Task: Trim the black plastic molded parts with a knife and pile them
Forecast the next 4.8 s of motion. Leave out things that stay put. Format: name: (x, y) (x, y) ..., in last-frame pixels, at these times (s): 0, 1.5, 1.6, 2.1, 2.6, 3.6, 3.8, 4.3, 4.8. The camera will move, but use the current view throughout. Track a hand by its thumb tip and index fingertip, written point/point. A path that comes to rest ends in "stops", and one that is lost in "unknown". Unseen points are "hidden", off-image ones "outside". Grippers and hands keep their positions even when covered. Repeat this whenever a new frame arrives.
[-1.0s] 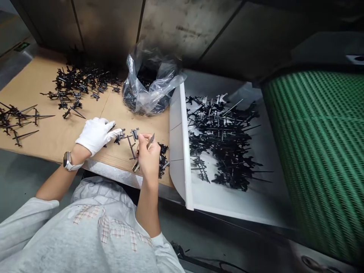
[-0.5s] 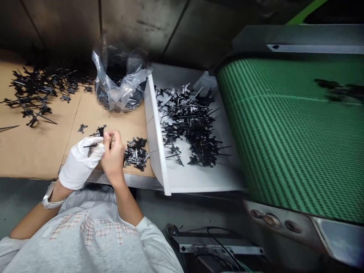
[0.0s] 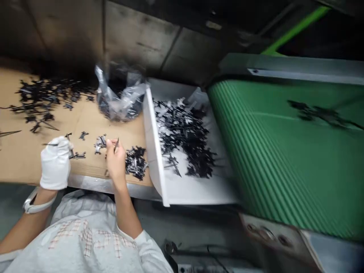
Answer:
metal trimming knife: (115, 147) (117, 152) (117, 151) (92, 153) (93, 154) (103, 147) (107, 147) (103, 148) (113, 153)
black plastic sprue with molded parts: (42, 124) (42, 124) (43, 123) (57, 140) (79, 155) (72, 148) (76, 147) (83, 150) (97, 147)
left hand: (64, 138)/(68, 147) (45, 125)/(35, 118) (45, 123)/(44, 121) (48, 134)/(58, 137) (71, 147)/(76, 144) (69, 132)/(70, 146) (72, 135)/(75, 144) (76, 139)/(87, 143) (90, 139)/(90, 142)
right hand: (106, 139)/(105, 145) (113, 148)/(109, 149) (112, 149)/(108, 149) (88, 141)/(85, 139) (81, 147)/(86, 159) (96, 141)/(98, 149) (93, 142)/(95, 141) (93, 141)/(88, 149) (105, 138)/(101, 146)

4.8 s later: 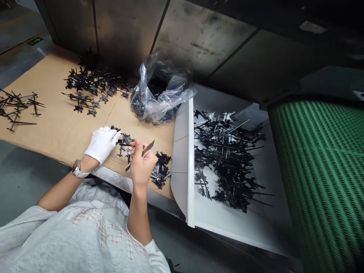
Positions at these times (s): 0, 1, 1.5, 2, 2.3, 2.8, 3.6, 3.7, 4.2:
metal trimming knife: (142, 155) (118, 154) (131, 158) (149, 172) (148, 173) (150, 175) (136, 169) (137, 172) (145, 174)
black plastic sprue with molded parts: (125, 144) (110, 148) (51, 112) hidden hidden hidden hidden hidden hidden
small black molded part: hidden hidden hidden (129, 157) (129, 157) (129, 157) (127, 164) (126, 167) (127, 154)
left hand: (118, 133)/(116, 136) (108, 140)/(110, 135) (49, 106)/(48, 109) (26, 101)/(8, 108) (1, 94)/outside (119, 147)/(119, 150) (130, 156)/(122, 163) (134, 160)/(124, 165) (132, 149)/(119, 158)
right hand: (137, 137)/(129, 144) (115, 149)/(107, 154) (128, 154)/(120, 151) (147, 158)/(142, 160) (144, 156)/(140, 160) (147, 163)/(141, 164) (125, 167)/(124, 169) (125, 169)/(123, 170) (129, 161)/(131, 152)

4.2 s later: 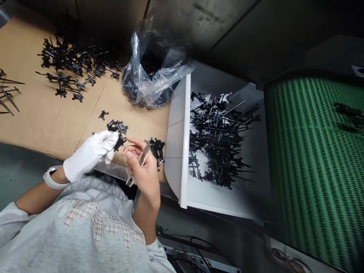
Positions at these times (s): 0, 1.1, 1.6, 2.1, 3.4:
metal trimming knife: (139, 163) (130, 167) (131, 172) (133, 173) (159, 153)
small black molded part: (119, 143) (122, 162) (122, 168) (124, 168) (153, 151)
left hand: (125, 137)/(111, 148) (122, 168)/(118, 175) (120, 158)/(103, 192) unknown
right hand: (122, 150)/(124, 141) (126, 171)/(124, 141) (123, 176)/(118, 150) (129, 178)/(122, 149) (151, 149)/(150, 148)

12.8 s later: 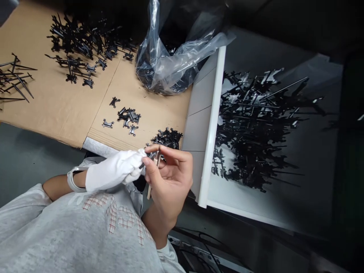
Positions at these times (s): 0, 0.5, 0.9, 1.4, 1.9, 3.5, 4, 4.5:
metal trimming knife: (154, 171) (163, 163) (176, 147) (143, 158) (159, 159) (143, 166) (164, 170) (164, 170)
small black molded part: (149, 155) (166, 147) hidden hidden hidden hidden hidden hidden
small black molded part: (108, 124) (108, 124) (109, 125) (123, 141) (140, 154) (134, 162) (148, 170) (144, 165)
right hand: (144, 156)/(159, 148) (158, 143)/(169, 139) (169, 141)/(177, 139) (144, 142)/(139, 134) (146, 150)/(140, 147) (134, 170)/(133, 140) (142, 167)/(133, 154) (142, 163)/(136, 152)

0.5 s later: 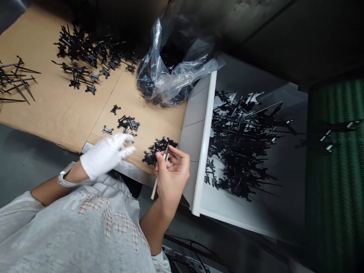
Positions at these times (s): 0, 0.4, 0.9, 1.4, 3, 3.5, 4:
metal trimming knife: (160, 171) (173, 156) (143, 166) (159, 168) (146, 176) (165, 180) (164, 180)
small black molded part: (107, 130) (109, 131) (126, 151) (143, 165) (136, 171) (153, 181) (149, 176)
left hand: (129, 144)/(128, 141) (107, 133)/(105, 133) (125, 147)/(128, 148) (134, 149)/(128, 171) (119, 167)/(141, 159) unknown
right hand: (156, 151)/(166, 149) (167, 150)/(173, 148) (145, 152)/(140, 143) (147, 160)/(141, 156) (136, 179)/(138, 151) (145, 177)/(135, 163) (144, 173)/(138, 161)

